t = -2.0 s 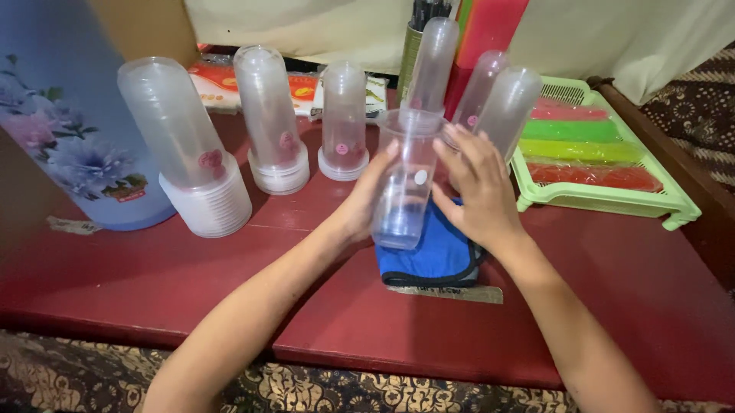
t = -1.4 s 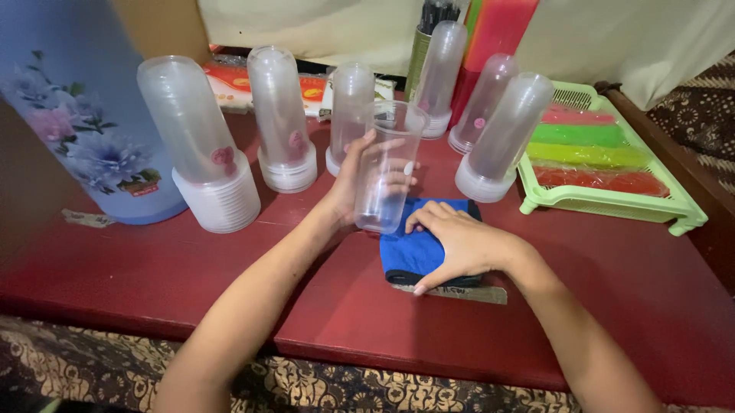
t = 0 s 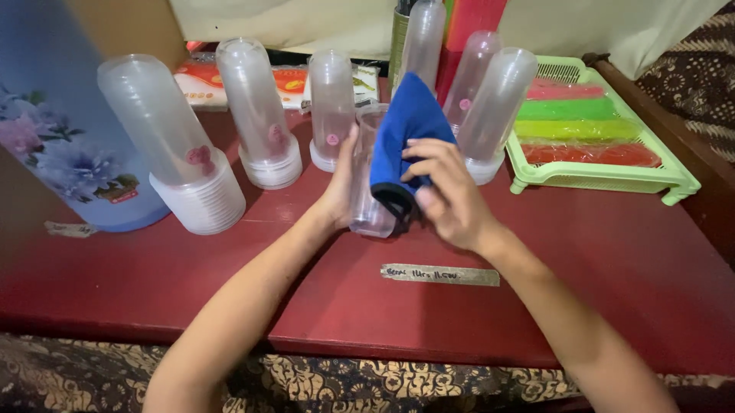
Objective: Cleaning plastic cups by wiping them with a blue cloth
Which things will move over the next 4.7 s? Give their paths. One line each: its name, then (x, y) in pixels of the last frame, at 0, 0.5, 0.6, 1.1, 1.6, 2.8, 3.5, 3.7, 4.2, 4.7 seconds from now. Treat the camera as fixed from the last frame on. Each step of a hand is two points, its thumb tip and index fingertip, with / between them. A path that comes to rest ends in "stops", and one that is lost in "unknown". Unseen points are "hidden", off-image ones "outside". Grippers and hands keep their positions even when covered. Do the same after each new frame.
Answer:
clear plastic cup: (376, 172) (395, 177) (405, 179) (399, 187) (394, 190) (406, 174) (401, 175) (408, 171) (405, 166) (413, 166)
blue cloth with black trim: (409, 149) (427, 154) (435, 151) (431, 174) (416, 186) (417, 186) (424, 181) (431, 177) (428, 176) (425, 173)
left hand: (364, 120)/(405, 133) (382, 123)/(409, 134) (379, 125)/(410, 133) (375, 135)/(412, 142) (360, 139)/(391, 141) (400, 154)/(386, 127) (390, 140)/(393, 122) (389, 147)/(395, 128) (368, 130)/(378, 113) (413, 156)/(394, 133)
right hand: (420, 192)/(404, 179) (420, 159)/(446, 112) (436, 148)/(449, 110) (440, 148)/(452, 125) (417, 156)/(425, 138) (422, 160)/(437, 133) (420, 161)/(443, 120) (428, 155)/(449, 121) (429, 156)/(450, 121) (421, 163)/(450, 114)

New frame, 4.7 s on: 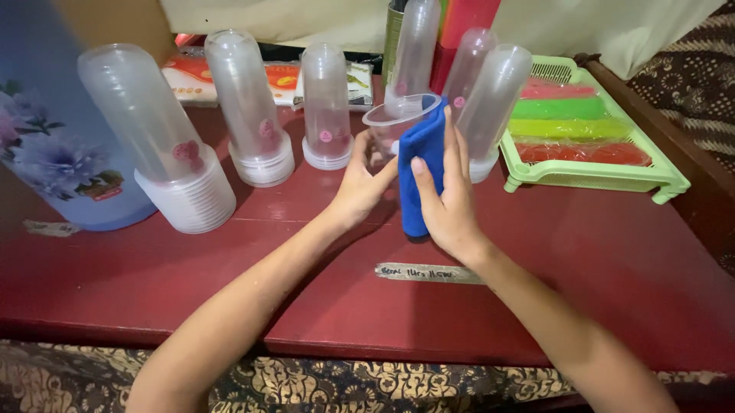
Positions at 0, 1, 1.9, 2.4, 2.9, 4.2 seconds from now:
clear plastic cup: (408, 163) (419, 161) (411, 161) (414, 156) (403, 156) (385, 158)
blue cloth with black trim: (420, 170) (442, 165) (428, 170) (434, 165) (416, 170) (390, 177)
left hand: (408, 153)/(389, 130) (389, 137)/(391, 129) (412, 154)/(393, 125) (406, 148)/(387, 123) (389, 149)/(385, 133) (320, 217)/(340, 202)
right hand: (416, 160)/(446, 110) (441, 145)/(469, 106) (420, 154)/(451, 107) (426, 149)/(457, 103) (405, 167)/(430, 115) (372, 214)/(363, 171)

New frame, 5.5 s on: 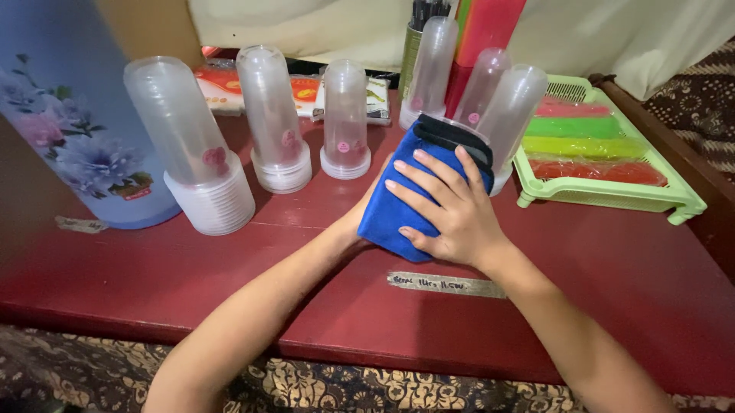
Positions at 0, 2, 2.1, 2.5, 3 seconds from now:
clear plastic cup: (434, 178) (424, 171) (424, 169) (414, 159) (434, 168)
blue cloth with black trim: (423, 189) (426, 184) (424, 183) (417, 171) (450, 180)
left hand: (384, 132)/(426, 146) (403, 136)/(411, 146) (391, 144)/(421, 147) (383, 140)/(384, 137) (420, 162)/(402, 128)

